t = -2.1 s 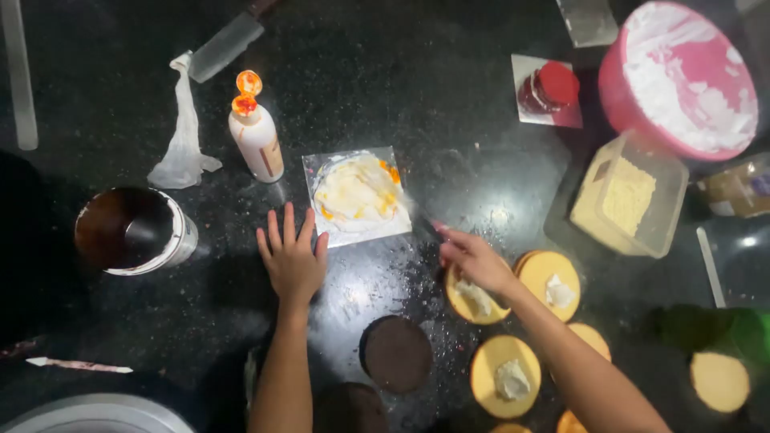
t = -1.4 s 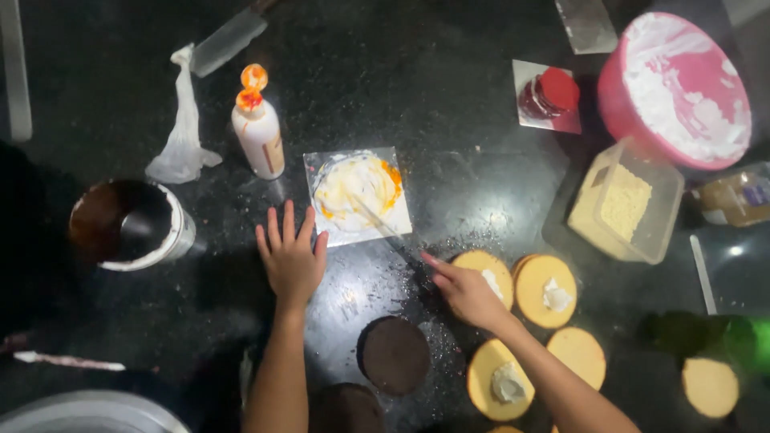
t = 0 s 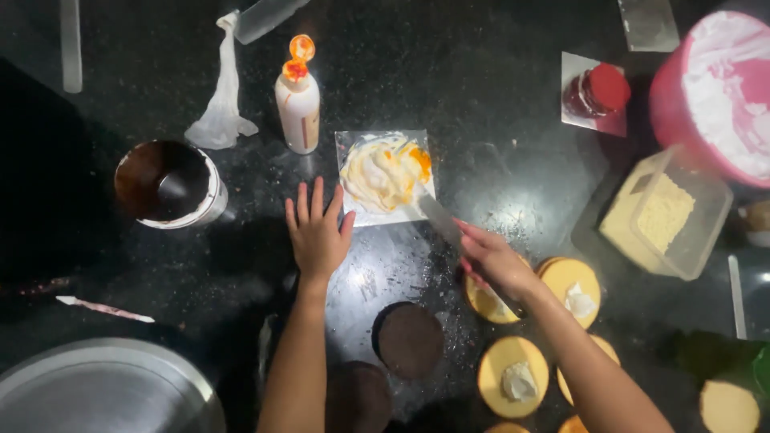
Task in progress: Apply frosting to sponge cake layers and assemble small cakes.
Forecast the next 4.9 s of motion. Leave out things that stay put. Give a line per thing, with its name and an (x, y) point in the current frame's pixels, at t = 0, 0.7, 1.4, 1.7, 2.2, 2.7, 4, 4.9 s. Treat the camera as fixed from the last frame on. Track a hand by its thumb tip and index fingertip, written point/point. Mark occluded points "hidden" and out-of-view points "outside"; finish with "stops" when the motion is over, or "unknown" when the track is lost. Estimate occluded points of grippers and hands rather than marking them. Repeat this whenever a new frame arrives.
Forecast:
metal icing spatula with black handle: (450, 229) (434, 221) (452, 283) (583, 339) (612, 372) (479, 227) outside (427, 163)
left hand: (353, 215)/(338, 187) (354, 210)/(340, 185) (349, 213)/(346, 186) (345, 229)/(338, 199) (350, 235)/(336, 207) (359, 243)/(344, 211) (354, 246)/(345, 223) (350, 219)/(329, 191)
right hand: (462, 247)/(450, 228) (468, 272)/(458, 245) (460, 291)/(445, 272) (586, 391)/(582, 365) (607, 401)/(609, 399) (505, 271)/(506, 242) outside (463, 184)/(443, 161)

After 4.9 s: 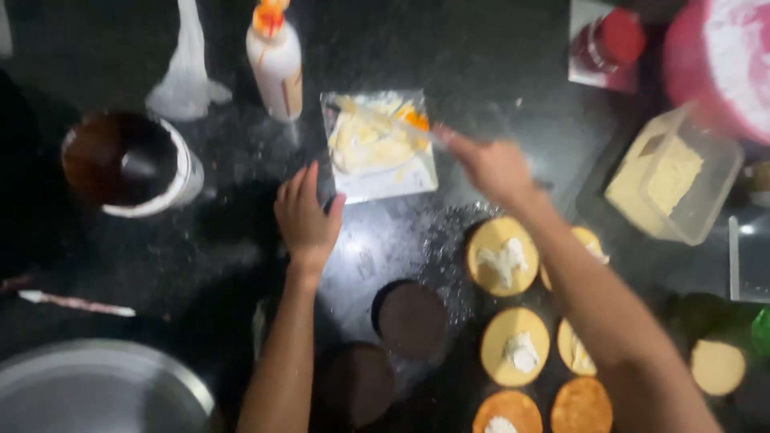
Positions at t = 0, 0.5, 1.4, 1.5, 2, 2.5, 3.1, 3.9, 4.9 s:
metal icing spatula with black handle: (423, 135) (411, 168) (418, 237) (431, 242) outside outside outside outside outside
left hand: (340, 200)/(315, 169) (347, 198)/(324, 172) (350, 198)/(325, 168) (366, 202)/(339, 165) outside outside outside outside outside
right hand: (462, 157)/(441, 133) (467, 186)/(440, 162) (431, 239)/(420, 217) (443, 250)/(426, 225) outside outside outside outside outside

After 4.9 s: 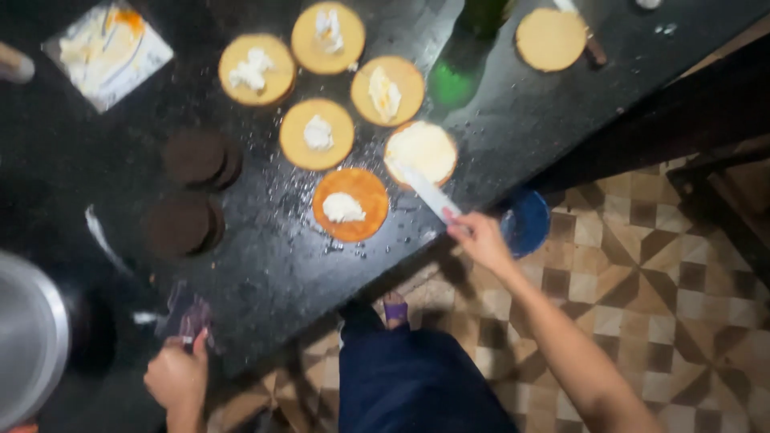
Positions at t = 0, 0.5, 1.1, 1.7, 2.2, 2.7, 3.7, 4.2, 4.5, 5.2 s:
metal icing spatula with black handle: (440, 204) (387, 233) (389, 227) (391, 233) (389, 243) (401, 224) (362, 140) (342, 150) (350, 153) (353, 143)
small dark purple cloth: (186, 316) (187, 312) (188, 322) (187, 312) (186, 316) (193, 314) (203, 313) (205, 304) stops
left hand: (204, 337)/(182, 349) (206, 331)/(184, 341) (208, 336)/(187, 351) (207, 335)/(189, 345) (208, 332)/(185, 342) (210, 329)/(189, 337) (216, 301)/(201, 326) stops
right hand: (450, 230)/(454, 218) (409, 258)/(402, 243) (408, 250)/(397, 235) (412, 258)/(403, 246) (403, 261)/(400, 248) (415, 249)/(413, 242) (376, 169)/(370, 153) (365, 182)/(357, 169) (368, 183)/(361, 169) (369, 169)/(366, 160)

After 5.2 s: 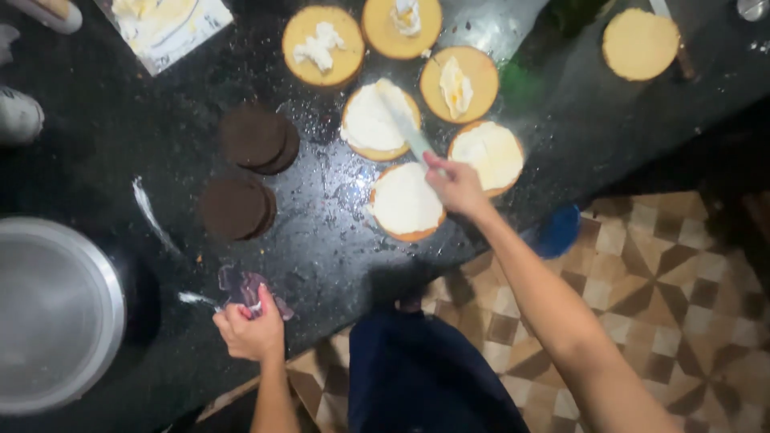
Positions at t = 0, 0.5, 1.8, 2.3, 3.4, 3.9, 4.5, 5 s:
metal icing spatula with black handle: (416, 142) (363, 114) (364, 42) (351, 82) (424, 29) (451, 31) (432, 37) (451, 21)
right hand: (431, 172)/(426, 161) (389, 142)/(381, 121) (389, 84)/(379, 75) (380, 101)/(372, 92) (446, 54)/(443, 37) (464, 59)/(457, 36) (453, 58)/(448, 47) (462, 56)/(452, 36)

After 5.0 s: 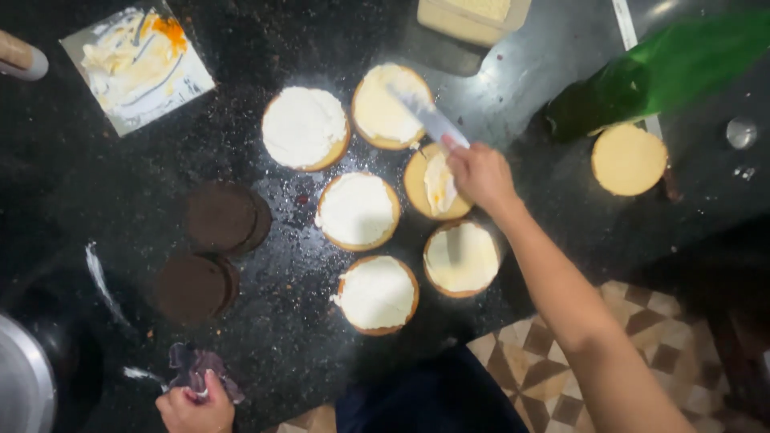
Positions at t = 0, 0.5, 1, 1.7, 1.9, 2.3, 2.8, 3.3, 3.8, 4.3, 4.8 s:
metal icing spatula with black handle: (440, 127) (476, 233) (478, 220) (491, 209) (488, 212) (495, 208) (496, 221) (523, 189) (476, 246) (385, 175) (209, 73)
left hand: (213, 371)/(199, 399) (216, 370)/(204, 397) (334, 326)/(320, 308) (411, 183)/(410, 171) (413, 171)/(406, 165) (405, 161)/(406, 156) (407, 165)/(408, 156) (407, 166)/(408, 156) (405, 172)/(406, 161) (278, 347)/(269, 328) (110, 151)/(80, 136)
right hand: (448, 164)/(440, 141) (505, 267)/(494, 244) (506, 255)/(492, 236) (509, 236)/(501, 222) (510, 243)/(500, 227) (520, 238)/(507, 219) (521, 253)/(509, 243) (540, 226)/(535, 202) (511, 277)/(499, 259) (404, 202)/(396, 162) (218, 98)/(220, 59)

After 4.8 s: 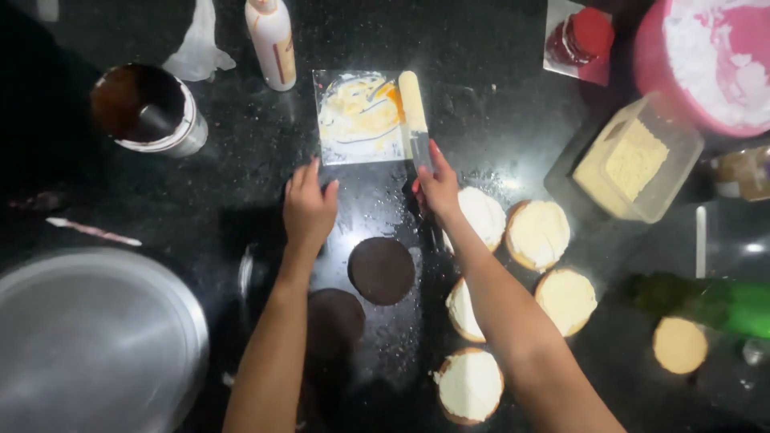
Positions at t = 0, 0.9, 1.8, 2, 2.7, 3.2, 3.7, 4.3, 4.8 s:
metal icing spatula with black handle: (420, 147) (358, 185) outside (539, 431) outside (593, 432) (587, 360) (583, 338) (578, 337)
small dark purple cloth: hidden hidden (305, 409) (303, 409) (314, 414) (317, 411) (333, 413) (402, 428) (402, 428)
left hand: (332, 180)/(316, 158) (328, 175)/(321, 163) (308, 417)/(280, 406) (313, 416)/(277, 405) (322, 418)/(288, 408) (320, 422)/(291, 409) (332, 423)/(299, 421) (526, 292)/(514, 278) (530, 293)/(515, 278)
right hand: (420, 169)/(432, 140) (367, 193)/(363, 164) outside outside outside outside (593, 405)/(595, 381) (602, 371)/(601, 354) (597, 364)/(596, 359)

